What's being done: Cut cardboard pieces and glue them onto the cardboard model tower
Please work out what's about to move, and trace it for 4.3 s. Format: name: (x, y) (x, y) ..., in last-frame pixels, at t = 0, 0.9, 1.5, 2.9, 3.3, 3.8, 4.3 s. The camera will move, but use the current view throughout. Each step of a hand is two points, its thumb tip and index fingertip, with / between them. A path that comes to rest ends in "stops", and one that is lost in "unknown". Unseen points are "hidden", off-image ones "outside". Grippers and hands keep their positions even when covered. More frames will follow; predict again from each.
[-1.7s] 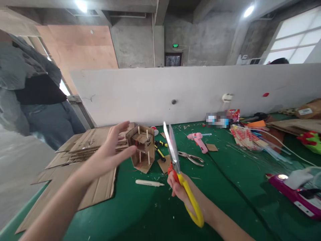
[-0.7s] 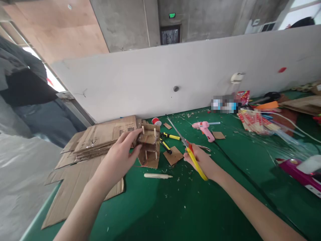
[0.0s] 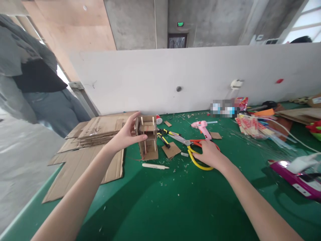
left hand: (147, 135)/(141, 113) (146, 139)/(141, 118) stops
right hand: (193, 151)/(198, 147) (143, 147)/(143, 149) (143, 147)/(143, 148) (145, 149)/(146, 149) (153, 142)/(154, 146) (151, 124)/(150, 126) (153, 123)/(153, 124)

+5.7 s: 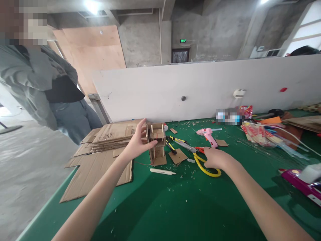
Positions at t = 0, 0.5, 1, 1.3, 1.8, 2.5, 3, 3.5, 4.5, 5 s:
scissors with yellow and red handles: (198, 155) (197, 139) (193, 145) (189, 142) (179, 130) (193, 143) (196, 148) stops
cardboard model tower: (156, 143) (158, 143) (147, 147) (153, 142) (162, 141) (157, 141) stops
left hand: (155, 141)/(146, 119) (158, 141)/(149, 121) (150, 135)/(150, 122) (153, 133)/(147, 120) (159, 135)/(152, 122) (157, 144)/(148, 124) (155, 150)/(156, 133) (154, 150)/(156, 137) stops
right hand: (208, 165)/(204, 156) (194, 145)/(199, 142) (189, 147)/(186, 151) (184, 144)/(180, 146) (169, 133)/(173, 131) (188, 146)/(198, 149) (181, 147)/(183, 149) (163, 148)/(164, 151) stops

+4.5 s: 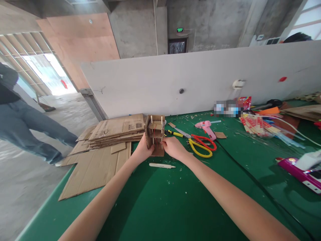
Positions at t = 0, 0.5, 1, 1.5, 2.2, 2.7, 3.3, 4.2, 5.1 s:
left hand: (152, 146)/(153, 133) (151, 146)/(154, 133) (151, 147)/(153, 132) (151, 147)/(153, 133) (153, 146)/(153, 135) (152, 140)/(148, 124) (150, 118)/(154, 113) (149, 120)/(154, 119) (148, 119)/(153, 118)
right hand: (162, 142)/(163, 146) (162, 142)/(163, 146) (162, 142)/(163, 146) (162, 143)/(163, 146) (162, 143)/(163, 146) (162, 143)/(163, 146) (162, 143)/(164, 146) (163, 143)/(164, 146) (154, 154)/(154, 151)

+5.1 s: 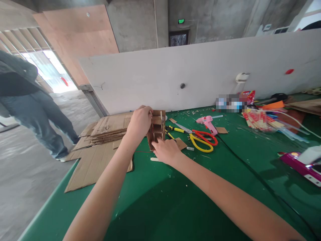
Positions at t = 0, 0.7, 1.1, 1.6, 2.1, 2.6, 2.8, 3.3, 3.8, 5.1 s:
scissors with yellow and red handles: (196, 137) (196, 137) (196, 137) (196, 137) (196, 137) (193, 137) (193, 137) (197, 129) (201, 124) (194, 119)
right hand: (155, 149)/(155, 146) (157, 146)/(155, 147) (154, 151)/(155, 150) (150, 150)/(149, 149) (161, 156)/(170, 159) (201, 143)/(199, 141) (203, 143)/(200, 140) (199, 135)/(205, 133) (199, 133)/(209, 128) (193, 124)/(205, 120)

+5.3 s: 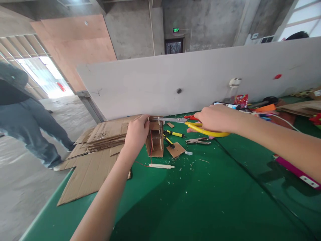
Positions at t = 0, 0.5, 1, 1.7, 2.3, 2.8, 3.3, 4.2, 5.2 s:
scissors with yellow and red handles: (192, 125) (190, 125) (187, 126) (185, 127) (186, 128) (186, 126) (186, 125) (186, 126) (192, 126)
right hand: (193, 126)/(203, 126) (186, 132)/(203, 129) (181, 136)/(201, 133) (180, 133)/(198, 132) (180, 134)/(199, 132) (182, 134)/(200, 131) (181, 133)/(201, 131) (180, 132)/(197, 132) (186, 133)/(202, 128)

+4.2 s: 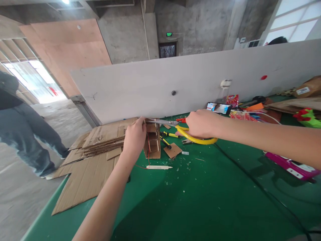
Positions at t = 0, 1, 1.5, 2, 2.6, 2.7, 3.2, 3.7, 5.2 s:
scissors with yellow and red handles: (181, 127) (186, 126) (189, 130) (174, 130) (177, 128) stops
pink hot glue gun: hidden hidden (197, 125) (197, 125) (197, 125) (197, 125) (193, 131) (192, 131) (195, 121)
left hand: (143, 124)/(147, 119) (143, 124)/(146, 120) (144, 123)/(147, 120) (146, 123)/(146, 119) (143, 122)/(142, 116) (143, 122)/(141, 117) (143, 120)/(144, 120) (142, 119)/(142, 118) (138, 116)/(142, 116)
right hand: (175, 133)/(192, 132) (182, 134)/(196, 128) (183, 131)/(193, 133) (174, 131)/(177, 129) (165, 134)/(169, 132) (163, 139)/(168, 135) (162, 143)/(166, 135) (203, 136)/(198, 132) (182, 133)/(189, 133)

